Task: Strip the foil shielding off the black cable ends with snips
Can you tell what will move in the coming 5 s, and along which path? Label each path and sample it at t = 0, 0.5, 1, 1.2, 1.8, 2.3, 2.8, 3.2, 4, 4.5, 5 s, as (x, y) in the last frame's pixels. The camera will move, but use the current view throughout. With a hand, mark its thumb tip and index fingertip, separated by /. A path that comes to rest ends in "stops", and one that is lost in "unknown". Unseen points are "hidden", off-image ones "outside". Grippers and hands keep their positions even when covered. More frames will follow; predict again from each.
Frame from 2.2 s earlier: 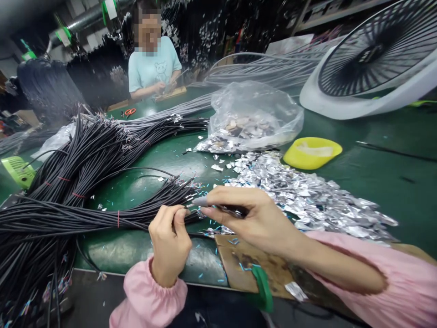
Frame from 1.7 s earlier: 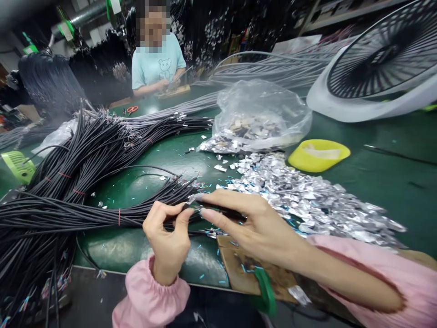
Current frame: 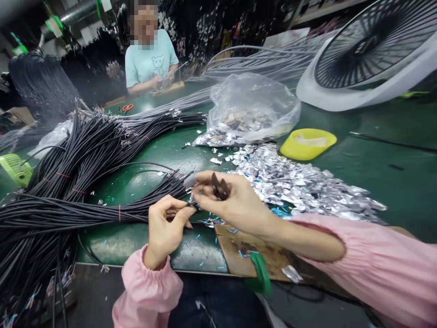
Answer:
black thread snips: (220, 188) (215, 197) (221, 193) (220, 196) (224, 191) (220, 200) (222, 201) (220, 200) (221, 208) (216, 199) (206, 184)
left hand: (195, 204)/(190, 213) (187, 203)/(191, 215) (182, 201)/(185, 202) (182, 202)/(187, 207) (186, 207)/(188, 210) (176, 201)/(182, 208) (179, 202)/(184, 205) (176, 204)/(180, 206) (181, 204)/(187, 221) (186, 201)/(188, 206) (182, 202)/(185, 211)
right hand: (193, 194)/(186, 190) (200, 198)/(187, 196) (196, 190)/(194, 196) (197, 192)/(193, 198) (189, 197)/(201, 208) (196, 197)/(186, 201) (195, 197)/(186, 203) (195, 194)/(186, 198) (196, 198)/(191, 202) (210, 196)/(199, 201) (191, 195)/(195, 197)

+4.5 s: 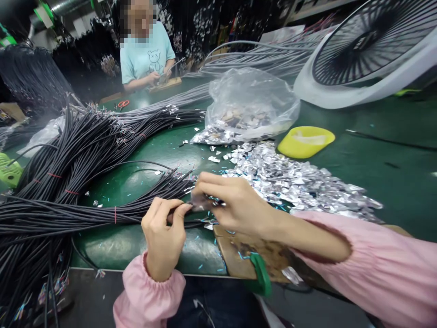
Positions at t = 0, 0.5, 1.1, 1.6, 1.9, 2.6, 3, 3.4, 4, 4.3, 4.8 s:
black thread snips: (215, 200) (205, 185) (212, 188) (221, 203) (215, 188) (214, 204) (200, 183) (208, 194) (214, 198) (213, 206) (208, 194)
left hand: (184, 203)/(187, 208) (180, 204)/(183, 212) (175, 207)/(182, 217) (176, 207)/(182, 216) (177, 208)/(184, 217) (184, 209)/(184, 217) (181, 210)/(187, 219) (170, 207)/(178, 224) (174, 210)/(181, 228) (177, 211)/(182, 222) (171, 211)/(177, 207)
right hand: (208, 197)/(197, 203) (190, 197)/(194, 198) (189, 191)/(196, 197) (201, 195)/(192, 200) (205, 183)/(199, 187) (200, 203)/(194, 207) (195, 206)/(198, 206) (185, 208)/(184, 212) (185, 203)/(189, 213) (189, 203)/(190, 210) (186, 197)/(177, 190)

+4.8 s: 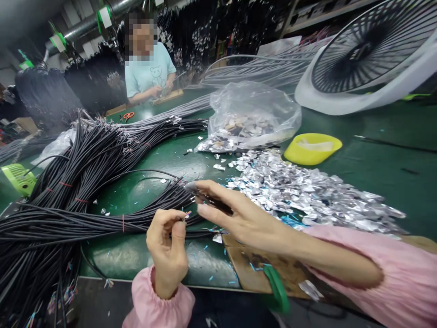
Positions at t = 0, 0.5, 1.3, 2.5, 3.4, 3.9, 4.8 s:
black thread snips: (215, 202) (221, 211) (221, 214) (228, 216) (212, 188) (211, 195) (215, 195)
black cable: (180, 219) (178, 217) (180, 216) (185, 218) (185, 217) (182, 212) (182, 209)
left hand: (179, 219)/(185, 215) (180, 218)/(183, 216) (182, 218)/(185, 215) (192, 209)/(189, 235) (189, 212)/(194, 218) (184, 208)/(192, 220) (182, 206)/(187, 220)
right hand: (194, 205)/(184, 198) (196, 207)/(187, 210) (193, 210)/(186, 220) (201, 210)/(199, 211) (194, 203)/(201, 203) (194, 206)/(199, 204) (198, 196)/(204, 198)

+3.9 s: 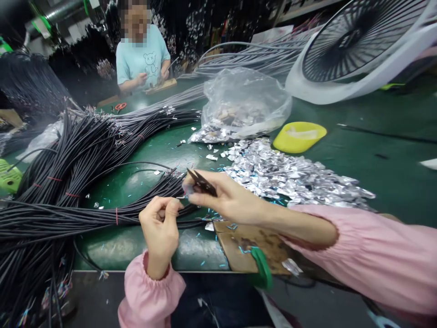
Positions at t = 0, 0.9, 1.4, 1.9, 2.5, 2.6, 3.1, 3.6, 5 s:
black thread snips: (202, 184) (206, 185) (209, 181) (213, 180) (201, 182) (231, 145) (213, 187) (211, 194) hidden
left hand: (176, 199)/(183, 210) (174, 197)/(179, 210) (174, 198)/(180, 209) (184, 203)/(184, 209) (175, 195)/(176, 217) (173, 195)/(175, 219) (177, 200)/(182, 209) (182, 203)/(179, 213) (177, 207)/(180, 207)
right hand: (186, 196)/(190, 194) (189, 186)/(196, 188) (188, 191)/(195, 195) (186, 199)/(197, 199) (195, 177)/(200, 181) (203, 163)/(206, 166) (191, 186)/(195, 196) (197, 195)/(194, 202) unknown

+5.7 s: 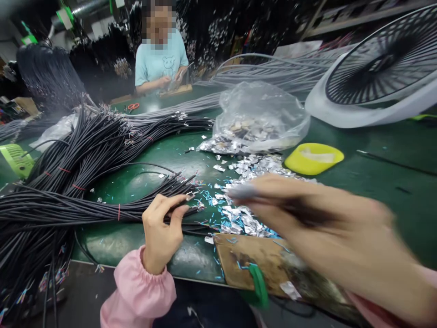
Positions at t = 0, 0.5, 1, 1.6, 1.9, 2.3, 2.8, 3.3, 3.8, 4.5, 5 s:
black thread snips: (300, 210) (232, 205) (227, 206) (229, 205) (231, 205) (232, 204) (205, 221) (203, 200) (231, 184) (209, 187) (222, 212)
black cable: (181, 202) (182, 207) (185, 206) (189, 207) (190, 207) (187, 207) (178, 208) (177, 202) (179, 202) (182, 214) (177, 211)
left hand: (183, 204)/(189, 198) (179, 206)/(186, 206) (183, 206)/(187, 207) (186, 205)/(190, 210) (187, 206)/(191, 207) (184, 206)/(190, 208) (183, 207)/(189, 217) (178, 202)/(177, 209) (183, 203)/(186, 204) (188, 210)/(186, 218) (176, 204)/(183, 214)
right hand: (228, 197)/(218, 195) (201, 198)/(189, 203) (215, 204)/(211, 194) (228, 207)/(209, 202) (226, 209)/(209, 204) (214, 198)/(211, 192) (201, 202)/(185, 203) (190, 203)/(192, 211) (203, 181)/(211, 193) (187, 198)/(197, 209) (194, 206)/(195, 211)

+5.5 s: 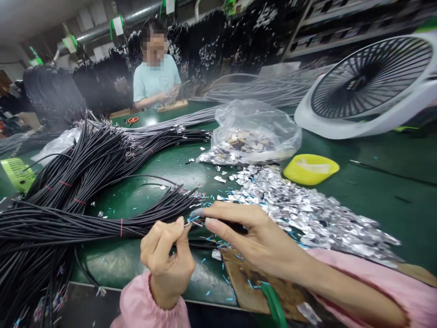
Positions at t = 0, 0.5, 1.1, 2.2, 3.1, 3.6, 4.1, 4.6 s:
black thread snips: (231, 225) (230, 225) (232, 225) (233, 226) (234, 225) (233, 227) (239, 217) (219, 220)
left hand: (181, 220)/(189, 229) (181, 219)/(190, 226) (182, 218)/(188, 228) (180, 217)/(191, 231) (186, 221)/(187, 225) (180, 221)/(183, 221) (182, 219)/(189, 228) (193, 223)/(196, 228)
right hand: (203, 216)/(192, 225) (204, 216)/(192, 225) (202, 216)/(192, 226) (202, 212)/(194, 219) (201, 212)/(192, 222) (201, 214)/(191, 218) (202, 207)/(199, 213) (200, 214)/(203, 220)

